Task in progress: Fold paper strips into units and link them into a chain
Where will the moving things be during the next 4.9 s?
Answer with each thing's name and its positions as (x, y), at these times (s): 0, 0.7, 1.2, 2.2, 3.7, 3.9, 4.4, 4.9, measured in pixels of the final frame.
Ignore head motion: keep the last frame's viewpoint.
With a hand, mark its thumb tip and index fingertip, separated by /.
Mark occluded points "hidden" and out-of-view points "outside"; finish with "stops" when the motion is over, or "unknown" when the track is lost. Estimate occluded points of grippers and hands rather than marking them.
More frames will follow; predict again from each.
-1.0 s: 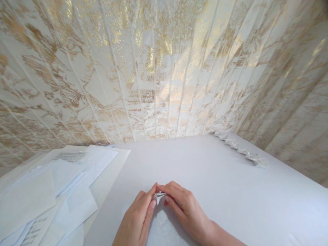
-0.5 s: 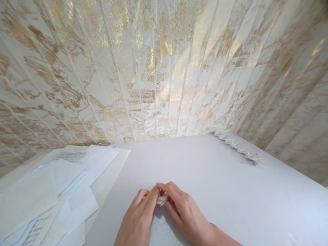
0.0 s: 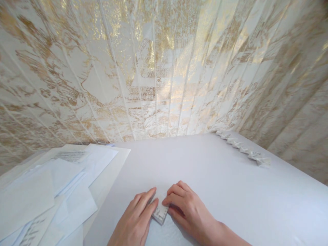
left hand: (144, 214)/(157, 201) (152, 215)/(154, 219) (150, 205)/(148, 214) (151, 199)/(153, 203) (149, 204)/(146, 210) (150, 206)/(147, 209) (147, 203)/(148, 208) (146, 204)/(157, 199)
right hand: (171, 206)/(164, 209) (167, 207)/(166, 215) (167, 199)/(167, 203) (170, 197)/(162, 199) (164, 204)/(166, 205) (164, 203)/(166, 205) (165, 200)/(166, 204) (165, 204)/(158, 203)

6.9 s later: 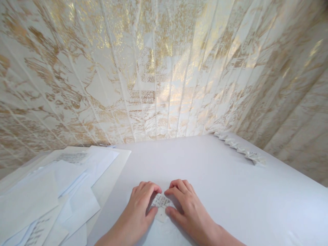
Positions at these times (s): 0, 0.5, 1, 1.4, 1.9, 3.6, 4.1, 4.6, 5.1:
small folded printed paper: (161, 204) (162, 205) (163, 205) (165, 214) (164, 207) (167, 206) (166, 206) (160, 213) (164, 218)
left hand: (150, 209)/(160, 198) (156, 209)/(158, 204) (147, 212)/(162, 199) (157, 230)/(163, 214) (157, 210)/(156, 216) unknown
right hand: (172, 207)/(164, 197) (171, 208)/(166, 201) (176, 211)/(173, 216) (174, 215)/(167, 214) (172, 207)/(174, 210) (174, 197)/(172, 200) (178, 201)/(174, 198) (168, 208)/(155, 200) (172, 209)/(164, 202)

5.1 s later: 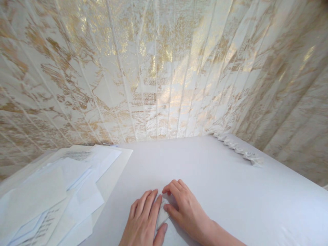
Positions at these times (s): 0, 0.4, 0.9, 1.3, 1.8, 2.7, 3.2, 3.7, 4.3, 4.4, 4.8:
small folded printed paper: (163, 213) (162, 214) (166, 194) (168, 200) (164, 206) (163, 208) (161, 211) (163, 207) (161, 206) (159, 209) (160, 212)
left hand: (161, 220)/(162, 196) (156, 219)/(158, 215) (165, 207)/(168, 197) (162, 216)/(166, 201) (155, 219)/(160, 215) (154, 203)/(155, 206) (149, 205)/(158, 206) (153, 205)/(164, 197) (153, 208)/(158, 209) (150, 213)/(156, 210) (147, 216)/(155, 215)
right hand: (171, 204)/(163, 198) (171, 209)/(167, 204) (170, 199)/(168, 193) (177, 199)/(169, 196) (173, 205)/(169, 213) (168, 201)/(169, 204) (166, 203)/(164, 202) (178, 207)/(167, 198) (169, 214)/(164, 208) (171, 207)/(165, 212) (171, 210)/(168, 219)

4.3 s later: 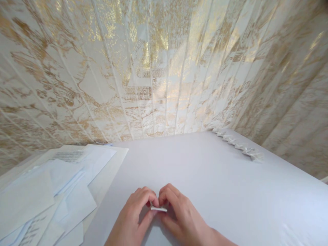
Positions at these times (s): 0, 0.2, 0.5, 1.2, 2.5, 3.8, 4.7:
left hand: (150, 211)/(155, 212) (147, 215)/(153, 212) (144, 219)/(153, 217) (152, 217)/(153, 224) (151, 209)/(153, 213) (151, 217)/(151, 222) (153, 212)/(152, 214)
right hand: (167, 216)/(161, 211) (170, 209)/(163, 215) (169, 212)/(166, 222) (171, 216)/(166, 222) (167, 207)/(168, 212) (167, 209)/(167, 212) (160, 210)/(163, 207)

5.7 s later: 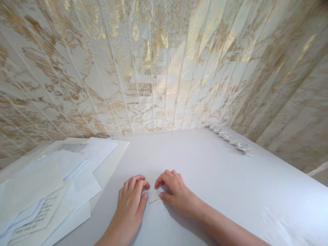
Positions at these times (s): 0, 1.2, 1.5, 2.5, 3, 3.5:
small folded printed paper: (155, 197) (158, 203) (158, 204) (159, 189) (158, 195) (159, 199)
left hand: (144, 192)/(148, 190) (154, 205)/(153, 210) (153, 202)/(152, 208) (147, 188)/(146, 193) (153, 201)/(156, 194) (153, 201)/(152, 209)
right hand: (165, 194)/(157, 190) (164, 206)/(161, 205) (164, 202)/(163, 202) (171, 191)/(169, 190) (166, 197)/(165, 204) (167, 200)/(164, 203)

